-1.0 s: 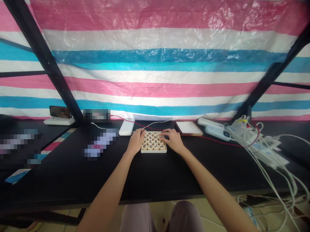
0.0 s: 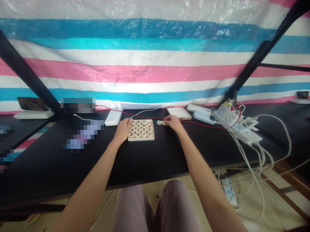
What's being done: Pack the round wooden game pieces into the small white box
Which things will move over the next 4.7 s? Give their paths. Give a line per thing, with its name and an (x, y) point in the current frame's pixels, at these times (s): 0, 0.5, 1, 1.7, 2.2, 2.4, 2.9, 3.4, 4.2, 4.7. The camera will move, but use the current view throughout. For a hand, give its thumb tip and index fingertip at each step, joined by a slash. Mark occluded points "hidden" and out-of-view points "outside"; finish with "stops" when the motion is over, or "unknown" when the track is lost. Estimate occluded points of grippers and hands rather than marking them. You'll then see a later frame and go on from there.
round wooden game piece: hidden hidden hidden (155, 122) (165, 123) stops
round wooden game piece: hidden hidden hidden hidden hidden hidden (150, 132) (172, 120) (168, 121) (168, 121)
right hand: (165, 123)/(163, 121) (163, 120)/(160, 119) (157, 121)/(155, 118) (155, 121)/(156, 121) (166, 121)/(165, 120) (161, 120)/(159, 117) (148, 138)/(148, 133) (172, 120)/(173, 122) (148, 134)/(147, 129) (145, 137)/(141, 133)

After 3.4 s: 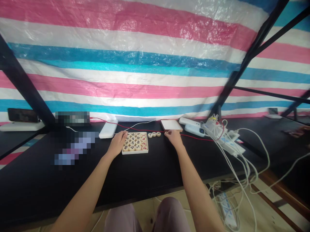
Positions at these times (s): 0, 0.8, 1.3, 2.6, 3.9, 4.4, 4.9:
round wooden game piece: hidden hidden (140, 143) (150, 140) stops
round wooden game piece: hidden hidden hidden hidden hidden (140, 136) (156, 130)
right hand: (166, 133)/(167, 134) (143, 147)/(142, 142) (140, 150)/(136, 145) (154, 135)/(153, 136) (155, 140)/(156, 140) (143, 142)/(139, 137) (155, 132)/(155, 130)

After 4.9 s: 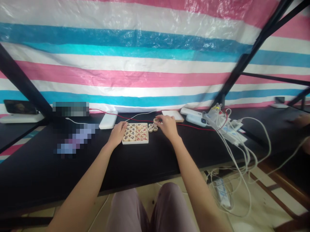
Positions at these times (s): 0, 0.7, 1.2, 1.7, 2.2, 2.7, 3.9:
round wooden game piece: (156, 121) hidden hidden (159, 128) stops
round wooden game piece: hidden hidden (145, 125) (164, 127) stops
right hand: (155, 122)/(156, 120) (148, 126)/(146, 120) (143, 128)/(145, 127) (165, 128)/(164, 128) (142, 135)/(137, 130) (140, 138)/(136, 142) (134, 141)/(130, 139)

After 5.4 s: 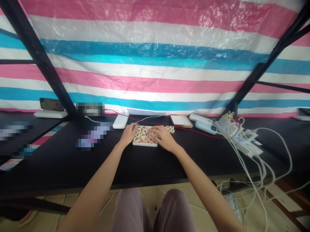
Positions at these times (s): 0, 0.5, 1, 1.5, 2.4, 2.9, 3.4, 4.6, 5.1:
round wooden game piece: hidden hidden (143, 139) (167, 135) hidden hidden (164, 135) stops
round wooden game piece: hidden hidden hidden hidden (145, 132) (154, 130) (170, 135) hidden hidden
round wooden game piece: hidden hidden hidden hidden hidden hidden hidden (148, 131) (172, 131)
right hand: (152, 136)/(148, 131) (145, 141)/(143, 139) (143, 143)/(142, 141) (166, 136)/(169, 135) (145, 138)/(145, 135) (153, 132)/(154, 131) (169, 136)/(171, 136) (147, 132)/(147, 130) (169, 131)/(169, 130)

